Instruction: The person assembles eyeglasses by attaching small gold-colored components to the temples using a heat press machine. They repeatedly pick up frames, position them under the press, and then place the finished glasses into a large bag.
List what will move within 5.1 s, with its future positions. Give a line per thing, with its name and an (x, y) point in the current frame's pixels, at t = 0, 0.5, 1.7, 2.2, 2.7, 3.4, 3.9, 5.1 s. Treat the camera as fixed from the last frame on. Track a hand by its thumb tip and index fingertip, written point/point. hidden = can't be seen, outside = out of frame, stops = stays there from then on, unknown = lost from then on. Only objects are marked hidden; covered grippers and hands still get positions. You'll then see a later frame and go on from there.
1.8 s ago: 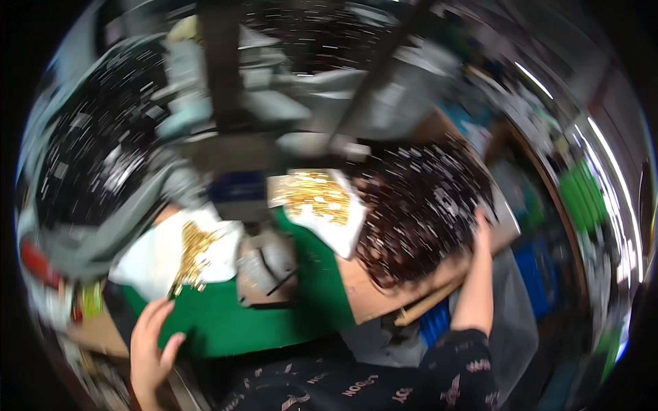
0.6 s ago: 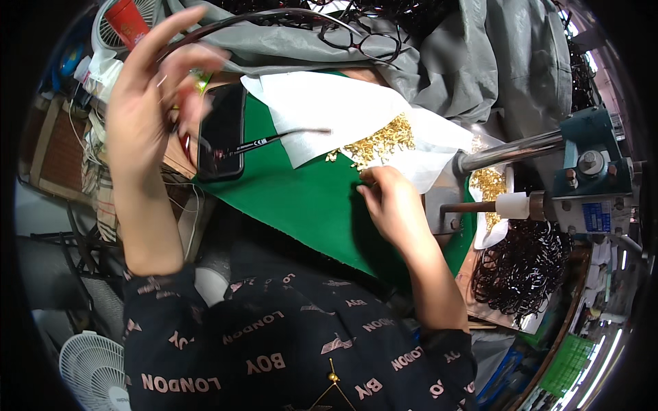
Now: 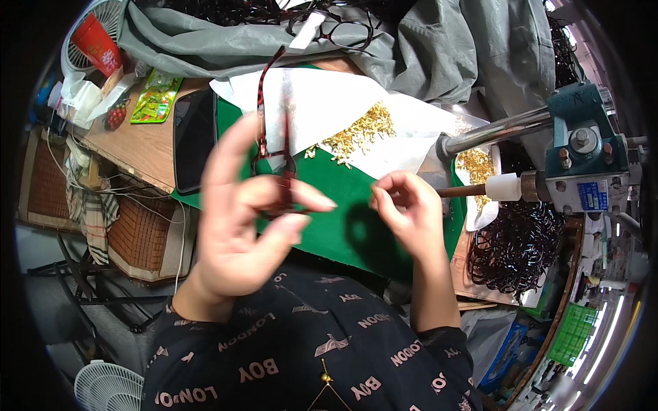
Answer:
dark red tortoiseshell eyeglass frame: (276, 154) (458, 210) (519, 185) (504, 206) (358, 203) (420, 226) (401, 220) (501, 185)
metal press lever: hidden hidden (638, 224) (631, 221) (625, 218) (625, 218) (625, 218) (620, 234)
left hand: (292, 217)/(268, 127) (394, 255)/(416, 207) (517, 210)/(522, 163) (462, 182)/(465, 143) (321, 188)/(309, 139) (402, 258)/(428, 202) (399, 248)/(421, 192) (510, 218)/(506, 162)
right hand: (377, 191)/(380, 189) (400, 253)/(422, 219) unknown

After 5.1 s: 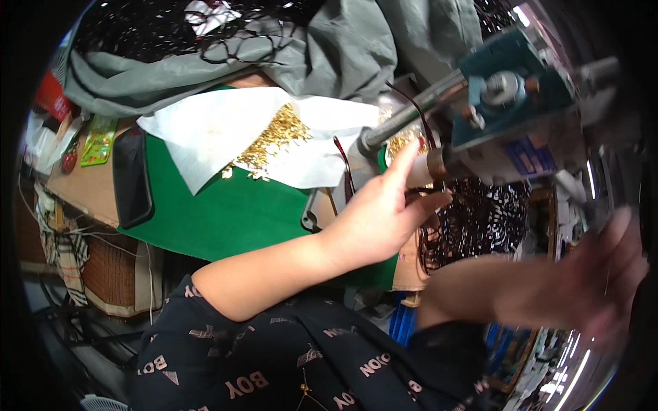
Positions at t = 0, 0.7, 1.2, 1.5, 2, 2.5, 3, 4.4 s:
dark red tortoiseshell eyeglass frame: (396, 170) (148, 186) stops
dark red tortoiseshell eyeglass frame: hidden hidden (93, 157) (138, 194) (287, 219) (308, 227) (357, 195) (391, 163)
metal press lever: (581, 195) (598, 179) (598, 179) (598, 179) (598, 179) (598, 179) (598, 179) hidden
left hand: (436, 204)/(424, 144) (196, 35)/(211, 8) (69, 98)/(80, 57) (155, 231)/(137, 134) (315, 267)/(331, 205) (344, 285)/(356, 223) (386, 239)/(386, 187) (443, 190)/(439, 135)
right hand: (582, 363)/(557, 340) (358, 210)/(355, 196) (266, 178)/(277, 173) (286, 184)/(295, 182) (331, 262)/(337, 252) (348, 273)/(345, 220) (395, 240)/(388, 210) unknown

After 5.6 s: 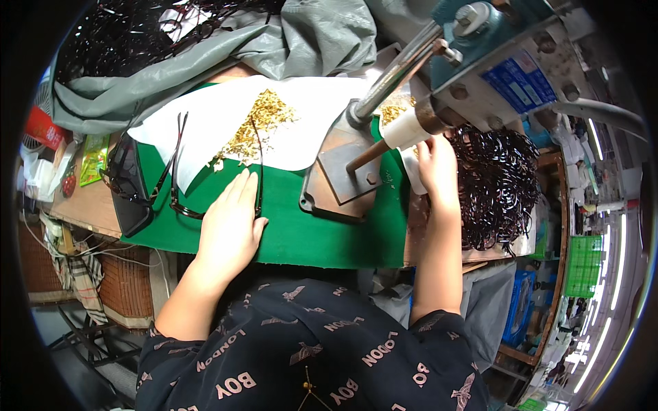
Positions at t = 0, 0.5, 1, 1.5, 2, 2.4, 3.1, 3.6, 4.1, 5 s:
dark red tortoiseshell eyeglass frame: (211, 200) (280, 197) (292, 198) (365, 178) (386, 141) (236, 185) (146, 192) stops
dark red tortoiseshell eyeglass frame: hidden hidden hidden hidden hidden hidden hidden (92, 195) (93, 205) (208, 194)
left hand: (261, 219)/(257, 181) (325, 240)/(322, 173) (327, 235)/(333, 178) (395, 220)/(393, 137) (442, 158)/(422, 103) (340, 189)/(310, 111) (140, 58)/(139, 55) (65, 108)/(79, 68) (107, 249)/(82, 177) (252, 230)/(239, 169)
right hand: (419, 139)/(420, 141) (331, 224)/(330, 222) (331, 220)/(331, 218) (403, 184)/(398, 189) unknown

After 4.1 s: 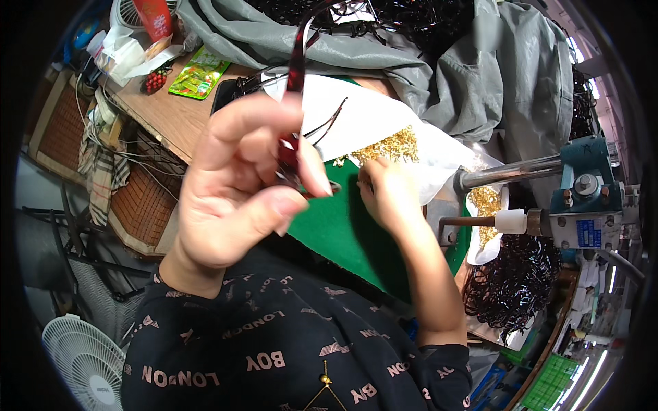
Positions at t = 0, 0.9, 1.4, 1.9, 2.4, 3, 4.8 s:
dark red tortoiseshell eyeglass frame: (293, 144) (354, 192) (402, 177) (404, 155) (369, 198) (403, 196) (501, 208)
left hand: (295, 204)/(278, 101) (379, 241)/(395, 188) (427, 209)/(441, 182) (423, 187)/(438, 141) (400, 241)/(419, 200) (425, 239)/(443, 208) (523, 237)/(528, 219)
right hand: (362, 189)/(367, 182) (396, 219)/(397, 216) (432, 227)/(438, 217) (352, 224)/(361, 207) (418, 227)/(421, 226) (435, 241)/(444, 232) unknown

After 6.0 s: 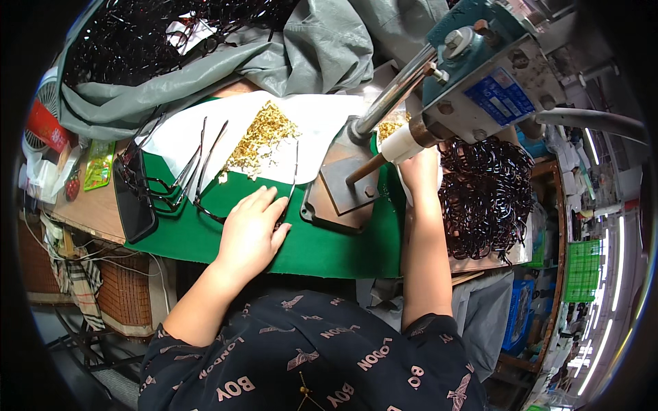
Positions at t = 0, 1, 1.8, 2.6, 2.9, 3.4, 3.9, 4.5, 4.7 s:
dark red tortoiseshell eyeglass frame: (236, 206) (286, 209) (317, 201) (379, 144) (361, 161) (187, 191) (158, 206) stops
dark red tortoiseshell eyeglass frame: hidden hidden hidden hidden hidden hidden (191, 33) (139, 85) (133, 98)
metal press lever: (598, 121) (598, 121) (598, 121) (584, 124) (563, 149) (597, 115) stops
left hand: (285, 227)/(284, 197) (324, 240)/(326, 178) (339, 229)/(342, 180) (422, 164)/(410, 117) (413, 162)/(396, 116) (185, 210)/(180, 189) (187, 54)/(186, 50) (115, 80)/(119, 68) (114, 107)/(117, 100)
right hand: (396, 146)/(401, 139) (337, 219)/(334, 202) (352, 210)/(342, 209) unknown

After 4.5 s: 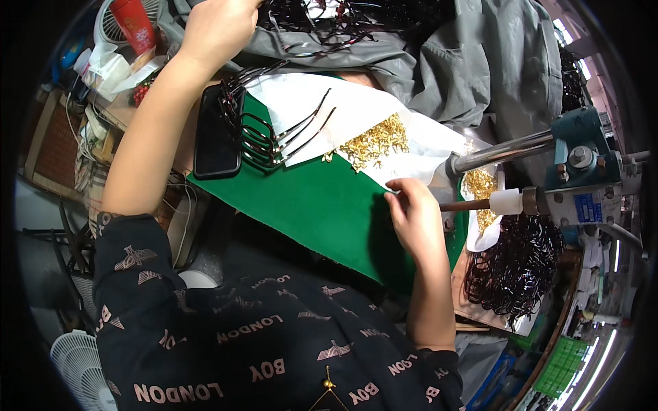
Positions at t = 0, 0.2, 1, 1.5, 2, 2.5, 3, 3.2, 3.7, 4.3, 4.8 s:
dark red tortoiseshell eyeglass frame: (272, 26) (251, 36) (174, 7) (390, 183) (392, 220) (417, 229) (488, 193) (488, 196) (487, 194) (341, 195) (341, 195)
metal press lever: (624, 236) (624, 236) (624, 236) (624, 236) (624, 236) (624, 236) (624, 236) (624, 236) (608, 250) (604, 230) (604, 230)
black smartphone: (218, 134) (218, 134) (218, 134) (218, 134) (218, 134) (218, 134) (218, 134) (218, 134) (218, 134) (218, 134) (225, 123)
left hand: (250, 7)/outside (227, 34)/(232, 30) outside (386, 181)/(373, 87) (408, 261)/(441, 214) (452, 271)/(469, 228) (515, 231)/(523, 190) (514, 229)/(523, 188) (514, 215)/(519, 181) (285, 146)/(287, 107) (244, 138)/(205, 102)
right hand: (394, 194)/(396, 184) (396, 174)/(399, 164) (392, 189)/(393, 180) (429, 234)/(434, 219) (417, 259)/(431, 247) (462, 249)/(437, 224) (501, 233)/(500, 224) (597, 272)/(603, 255) unknown

